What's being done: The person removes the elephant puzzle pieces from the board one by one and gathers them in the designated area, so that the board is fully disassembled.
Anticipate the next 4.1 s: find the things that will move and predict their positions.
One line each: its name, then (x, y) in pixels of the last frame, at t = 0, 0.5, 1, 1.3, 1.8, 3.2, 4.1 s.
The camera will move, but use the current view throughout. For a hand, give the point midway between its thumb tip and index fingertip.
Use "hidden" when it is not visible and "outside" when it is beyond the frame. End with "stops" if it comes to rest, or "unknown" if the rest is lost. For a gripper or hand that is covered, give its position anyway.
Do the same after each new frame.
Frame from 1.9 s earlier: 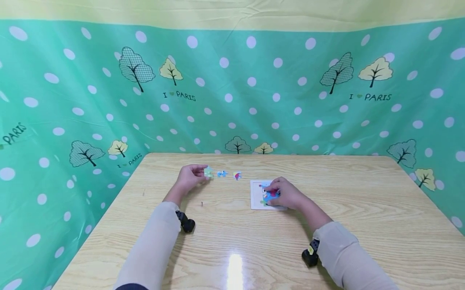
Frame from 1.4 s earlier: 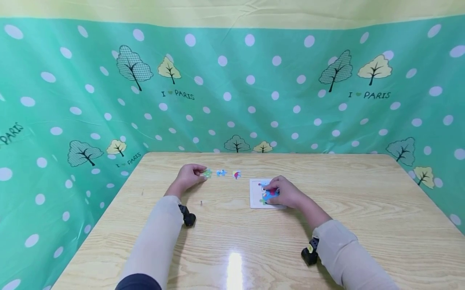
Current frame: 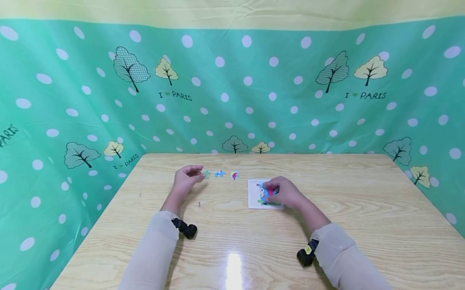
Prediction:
left hand: (200, 173) (211, 174) (222, 176) (228, 178) (239, 180) (258, 179) (257, 186)

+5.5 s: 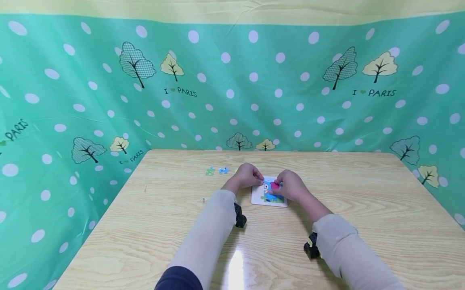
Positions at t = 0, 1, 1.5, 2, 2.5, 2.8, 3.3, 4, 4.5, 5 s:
pale blue puzzle piece with pink tab: (267, 180) (267, 179) (266, 179) (264, 178) (260, 176) (256, 176) (247, 177) (232, 180) (219, 182) (209, 181)
left hand: (261, 183) (262, 182) (260, 182) (256, 180) (252, 179) (248, 179) (239, 180) (223, 183) (210, 184) (199, 183)

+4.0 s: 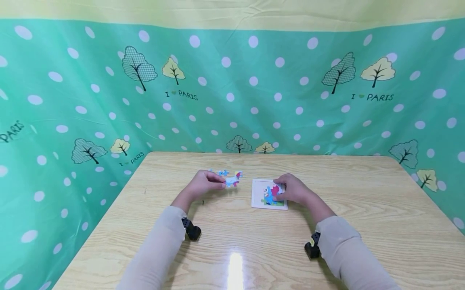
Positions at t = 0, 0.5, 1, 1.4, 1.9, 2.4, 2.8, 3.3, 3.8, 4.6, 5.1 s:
pale blue puzzle piece with pink tab: (232, 182) (219, 184) (209, 183) stops
left hand: (222, 186) (209, 186) (199, 186) (196, 186) (197, 185) (203, 182) (211, 180) (223, 182) (235, 184) (248, 186) (257, 188)

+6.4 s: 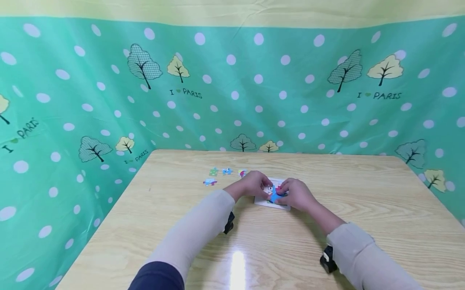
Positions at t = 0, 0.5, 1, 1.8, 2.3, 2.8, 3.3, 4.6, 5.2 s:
blue puzzle piece with elephant eyes: (271, 190) (271, 191) (271, 190) (272, 189) (270, 186) (270, 184) (268, 184) (240, 180) (228, 180)
left hand: (270, 193) (271, 194) (271, 193) (269, 192) (264, 186) (267, 184) (265, 184) (236, 180) (224, 182)

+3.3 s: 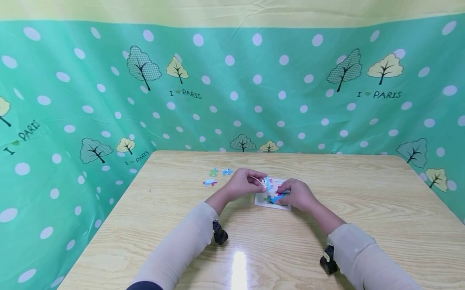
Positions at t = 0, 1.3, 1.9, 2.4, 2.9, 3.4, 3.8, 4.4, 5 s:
blue puzzle piece with elephant eyes: (267, 184) (240, 180) (228, 181) stops
left hand: (265, 185) (235, 181) (224, 183) (220, 184) (220, 184) (223, 180) (228, 181) (238, 181) (247, 184)

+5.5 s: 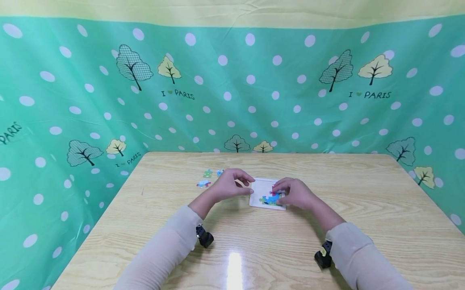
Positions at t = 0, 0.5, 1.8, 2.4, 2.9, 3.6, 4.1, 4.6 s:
blue and green puzzle piece: (267, 200) (267, 200) (268, 201) (269, 201) (269, 199) (265, 198) (258, 194) (248, 192)
left hand: (251, 188) (259, 196) (265, 204) (266, 205) (265, 204) (260, 201) (253, 199) (244, 195)

